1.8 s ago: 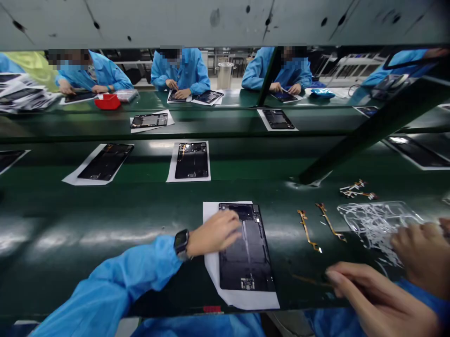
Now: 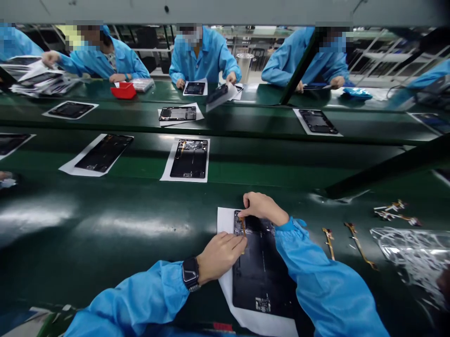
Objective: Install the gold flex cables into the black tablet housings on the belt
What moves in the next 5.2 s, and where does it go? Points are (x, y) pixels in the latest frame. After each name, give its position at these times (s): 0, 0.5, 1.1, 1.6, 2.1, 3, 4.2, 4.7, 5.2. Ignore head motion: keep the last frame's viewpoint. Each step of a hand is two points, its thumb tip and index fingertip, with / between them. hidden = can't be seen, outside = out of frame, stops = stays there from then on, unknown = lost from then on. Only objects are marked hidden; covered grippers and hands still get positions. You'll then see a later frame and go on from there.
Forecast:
left hand: (242, 247)/(247, 240) (240, 247)/(249, 245) (243, 247)/(251, 246) (243, 251)/(247, 250) (241, 250)/(247, 249) (241, 250)/(246, 249) (236, 264)/(242, 242) (231, 263)/(237, 244) (232, 265)/(237, 243)
right hand: (240, 216)/(247, 209) (241, 216)/(245, 210) (242, 216)/(247, 210) (241, 216)/(247, 209) (243, 216)/(248, 210) (243, 216)/(249, 210) (255, 254)/(249, 253) (249, 255)/(240, 253) (246, 256)/(236, 251)

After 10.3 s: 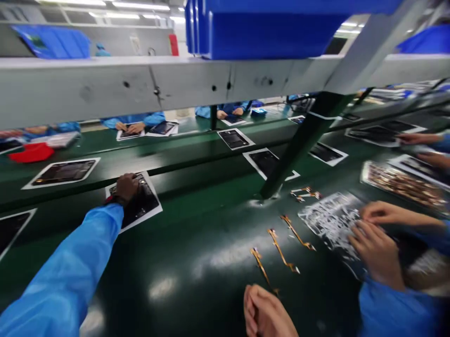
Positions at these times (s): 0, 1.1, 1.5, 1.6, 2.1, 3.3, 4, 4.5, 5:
black tablet housing on white sheet: (136, 200) (122, 200) stops
black tablet housing on white sheet: (269, 165) (263, 165) (261, 166) (260, 166) (253, 166) (204, 311) stops
gold flex cable: (262, 268) hidden hidden hidden hidden hidden (180, 276) (181, 277) (180, 280)

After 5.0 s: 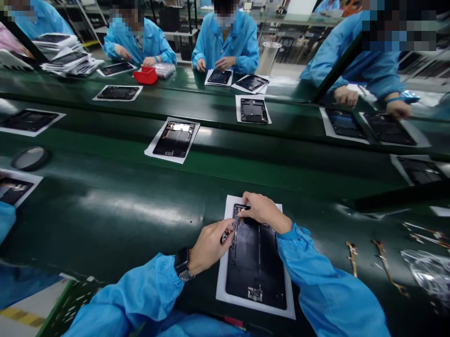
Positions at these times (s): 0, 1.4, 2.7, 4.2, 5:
left hand: (232, 233)/(237, 223) (236, 244)/(243, 242) (242, 255)/(244, 243) (233, 246)/(242, 228) (234, 251)/(241, 226)
right hand: (240, 214)/(245, 205) (242, 210)/(248, 205) (251, 205)/(248, 204) (245, 246)/(242, 245) (241, 249)/(238, 244)

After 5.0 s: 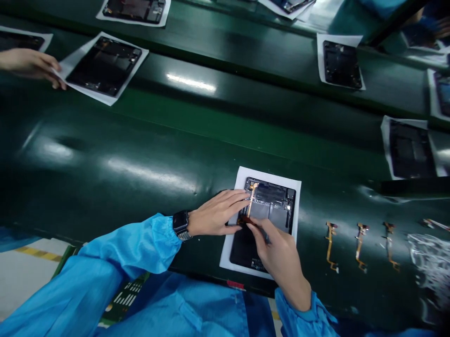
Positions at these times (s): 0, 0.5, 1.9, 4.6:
black tablet housing on white sheet: (411, 150) (411, 150) (411, 150) (263, 218)
gold flex cable: (250, 202) (247, 198) (260, 210) (197, 69)
left hand: (243, 227)/(255, 203) (243, 228)/(255, 203) (248, 217)/(257, 200) (253, 260)/(250, 254)
right hand: (253, 227)/(248, 221) (251, 226)/(248, 221) (292, 224)/(288, 218) unknown

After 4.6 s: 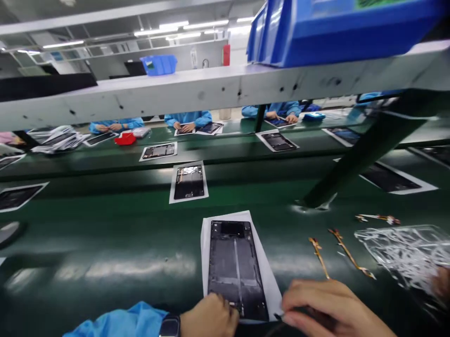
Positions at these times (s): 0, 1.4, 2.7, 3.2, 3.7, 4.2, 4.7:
black tablet housing on white sheet: (236, 268) (238, 280) stops
left hand: (232, 325)/(229, 318) (215, 265)/(219, 260) (216, 269)/(220, 266) (216, 269)/(221, 266) (217, 273)/(220, 263) (214, 280)/(217, 273) (206, 270)/(216, 258)

